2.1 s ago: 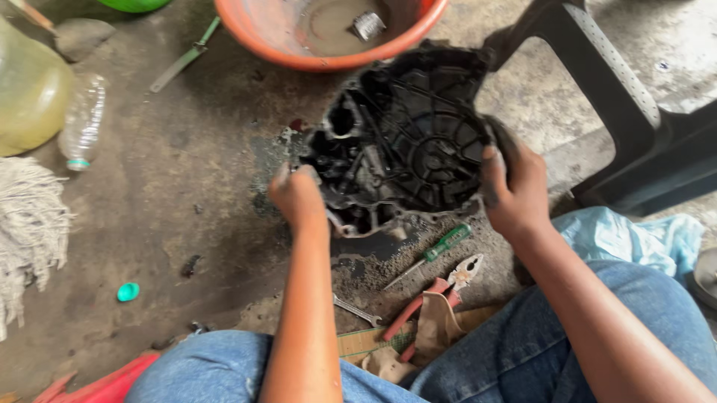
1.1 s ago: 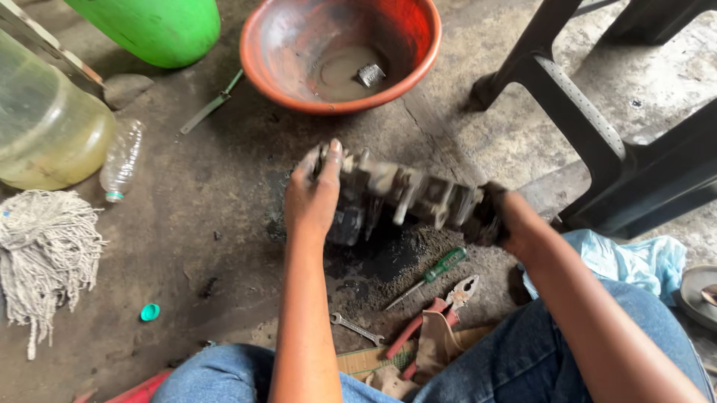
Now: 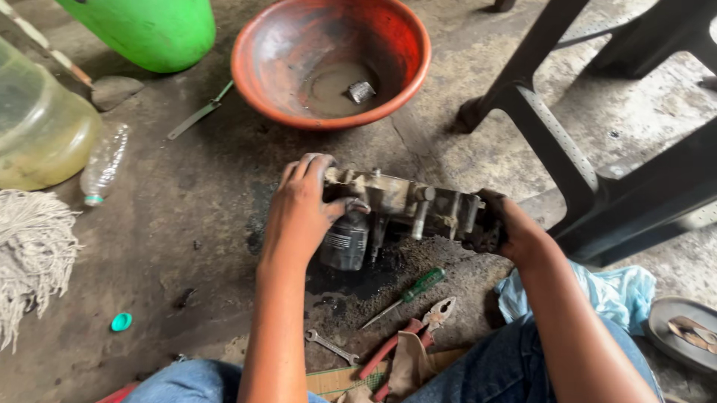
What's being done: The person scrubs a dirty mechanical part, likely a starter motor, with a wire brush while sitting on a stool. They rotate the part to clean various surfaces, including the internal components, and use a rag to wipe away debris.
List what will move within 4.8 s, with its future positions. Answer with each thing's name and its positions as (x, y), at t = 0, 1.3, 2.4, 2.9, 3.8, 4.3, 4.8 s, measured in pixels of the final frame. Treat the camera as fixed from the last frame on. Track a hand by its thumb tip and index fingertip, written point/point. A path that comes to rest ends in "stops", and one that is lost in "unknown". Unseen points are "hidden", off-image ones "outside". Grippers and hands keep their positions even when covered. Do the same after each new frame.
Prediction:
metal engine cover with black oil filter: (398, 213) (382, 232) (387, 235) (395, 245) (389, 232) (386, 222) (386, 214)
flat metal scraper blade: hidden hidden hidden hidden (453, 224) (452, 208) (439, 206)
left hand: (345, 207)/(328, 158) (343, 214)/(308, 155) (355, 217)/(320, 174) (381, 228)/(350, 166) (369, 211)/(344, 172) (378, 200)/(342, 172) (377, 195)/(336, 174)
right hand: (484, 191)/(470, 202) (469, 233)/(452, 249) (489, 243)/(497, 225) (490, 247)/(490, 225) (468, 242)/(471, 227) (454, 223)/(463, 225) (427, 227)/(429, 222)

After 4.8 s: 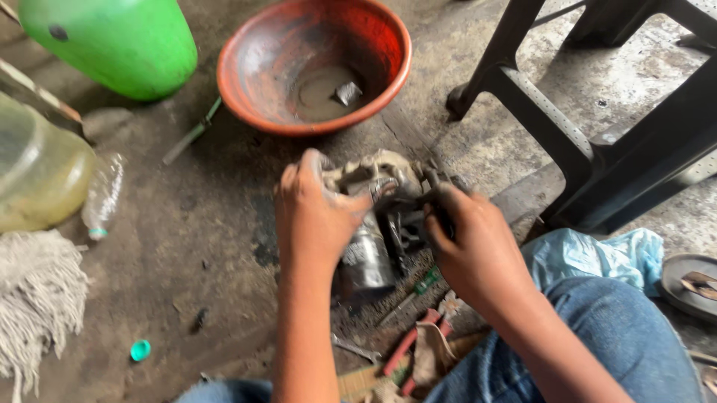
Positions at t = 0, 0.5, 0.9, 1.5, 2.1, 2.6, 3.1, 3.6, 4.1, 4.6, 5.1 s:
metal engine cover with black oil filter: (383, 207) (382, 213) (392, 214) (396, 211) (398, 208) (403, 199) (427, 189) (430, 181) (425, 189) (430, 188) (435, 191)
flat metal scraper blade: (435, 193) (437, 183) (435, 179) (427, 164) (435, 150) (458, 129) (503, 103) (471, 137) (478, 144) (474, 139) (487, 152)
left hand: (372, 190)/(330, 173) (387, 192)/(335, 176) (388, 192)/(338, 174) (407, 188)/(348, 158) (392, 222)/(346, 123) (392, 220)/(355, 157) (400, 203)/(378, 170) (410, 199)/(377, 168) (407, 208)/(379, 164) (414, 219)/(384, 171) (417, 235)/(361, 163)
right hand: (425, 215)/(427, 210) (450, 202)/(443, 187) (443, 197)/(441, 190) (443, 193)/(438, 174) (438, 164)/(437, 150) (467, 141)/(461, 128) (513, 117)/(501, 115) (489, 160)/(470, 136) (495, 162)/(484, 146) (487, 160)/(476, 140) (505, 168)/(495, 159)

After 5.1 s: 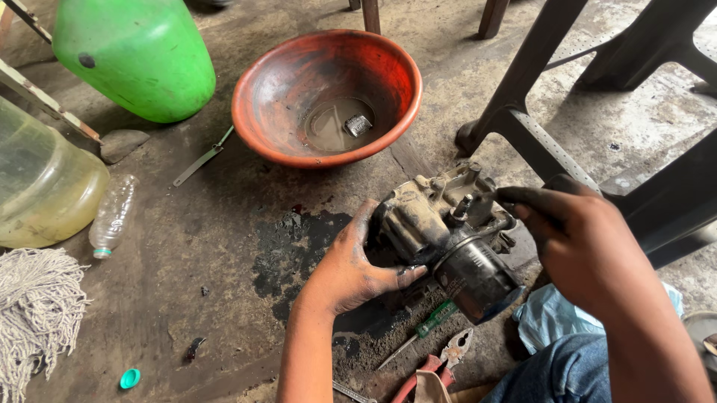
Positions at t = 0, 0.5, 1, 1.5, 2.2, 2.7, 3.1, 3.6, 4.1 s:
flat metal scraper blade: (497, 197) (481, 185) (477, 183) (474, 186) (474, 185) (480, 185) (492, 176) (456, 206) (458, 199)
left hand: (422, 280)/(367, 198) (425, 277)/(373, 197) (422, 276)/(377, 200) (424, 275)/(391, 200) (424, 274)/(372, 197) (427, 275)/(374, 196) (429, 274)/(377, 194) (427, 278)/(381, 193) (431, 270)/(407, 206)
right hand: (516, 216)/(506, 205) (501, 207)/(488, 192) (497, 207)/(484, 193) (496, 210)/(483, 194) (498, 210)/(481, 193) (499, 205)/(486, 190) (514, 196)/(506, 177) (484, 235)/(463, 206) (484, 232)/(466, 201)

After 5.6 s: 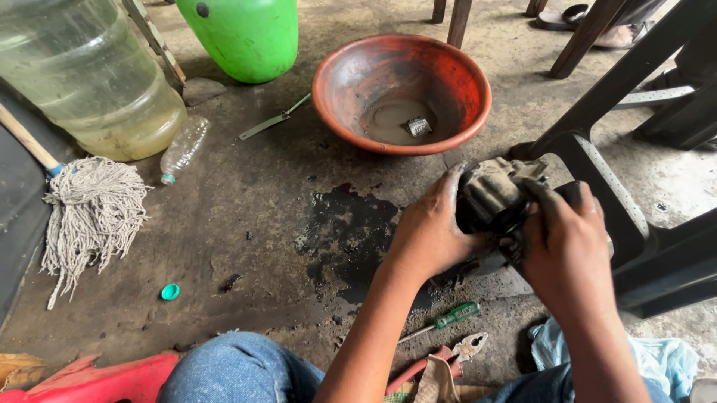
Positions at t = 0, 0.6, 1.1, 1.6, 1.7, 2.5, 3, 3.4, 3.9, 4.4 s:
metal engine cover with black oil filter: (500, 207) (494, 208) (492, 218) (488, 211) (489, 213) (483, 208) (482, 213) (491, 212) (495, 211) (490, 207)
flat metal scraper blade: (527, 188) (511, 187) (510, 194) (508, 192) (510, 194) (506, 196) (506, 196) (496, 195) (498, 202) (489, 200)
left hand: (497, 235)/(455, 160) (492, 234)/(450, 181) (486, 248)/(454, 181) (478, 250)/(451, 181) (478, 250)/(448, 170) (481, 237)/(430, 161) (479, 244)/(430, 163) (479, 258)/(449, 180) (484, 254)/(446, 167) (484, 255)/(453, 182)
right hand: (531, 210)/(528, 180) (531, 203)/(534, 180) (524, 210)/(513, 191) (523, 225)/(509, 196) (532, 225)/(515, 193) (521, 222)/(501, 192) (528, 227)/(502, 194) (524, 222)/(506, 200) (520, 220)/(491, 184) (506, 225)/(484, 187)

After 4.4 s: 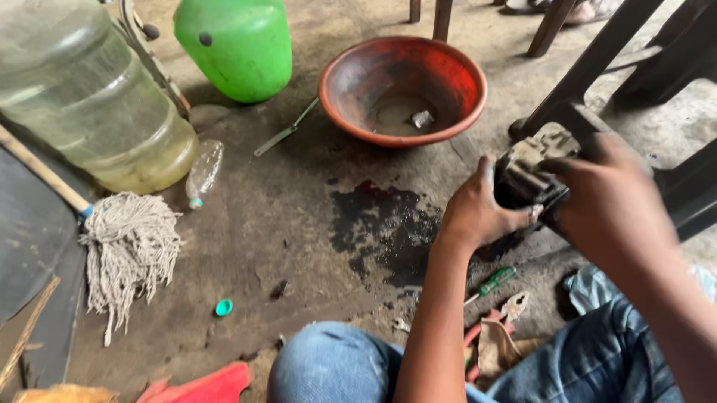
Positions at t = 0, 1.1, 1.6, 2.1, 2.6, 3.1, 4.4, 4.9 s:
flat metal scraper blade: (542, 167) (530, 143) (530, 150) (531, 157) (531, 155) (539, 177) (545, 172) (545, 169)
left hand: (535, 220)/(490, 161) (533, 214)/(490, 163) (535, 216)/(493, 160) (538, 208)/(473, 147) (532, 217)/(487, 159) (531, 215)/(486, 161) (536, 215)/(480, 153) (538, 212)/(484, 154)
right hand: (561, 185)/(537, 156) (551, 169)/(529, 150) (571, 188)/(532, 158) (568, 204)/(538, 171) (544, 175)/(541, 151) (551, 177)/(563, 189) (576, 171)/(584, 185) (569, 164)/(579, 176)

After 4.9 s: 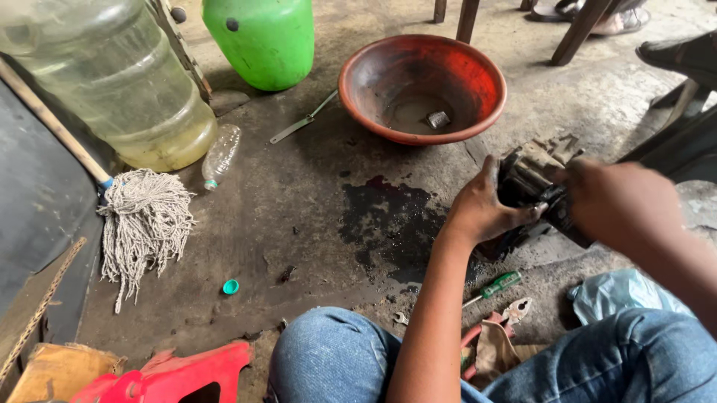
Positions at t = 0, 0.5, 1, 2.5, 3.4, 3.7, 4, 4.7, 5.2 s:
metal engine cover with black oil filter: (531, 188) (537, 188) (533, 186) (525, 185) (517, 183) (516, 187) (522, 184) (522, 187) (535, 184)
flat metal scraper blade: (556, 175) (563, 163) (563, 145) (535, 157) (528, 161) (525, 158) (530, 156) (533, 151) (642, 146)
left hand: (545, 217)/(496, 156) (545, 215)/(500, 159) (538, 212)/(486, 150) (540, 215)/(483, 154) (535, 208)/(478, 154) (532, 213)/(481, 155) (540, 209)/(486, 157) (536, 209)/(489, 157) (534, 208)/(498, 165)
right hand: (580, 172)/(588, 185) (574, 175)/(600, 194) (574, 153)/(596, 168) (557, 177)/(541, 159) (553, 181)/(550, 172) (549, 175)/(553, 170) (555, 177)/(554, 168) (561, 171)/(553, 161) (645, 153)/(637, 126)

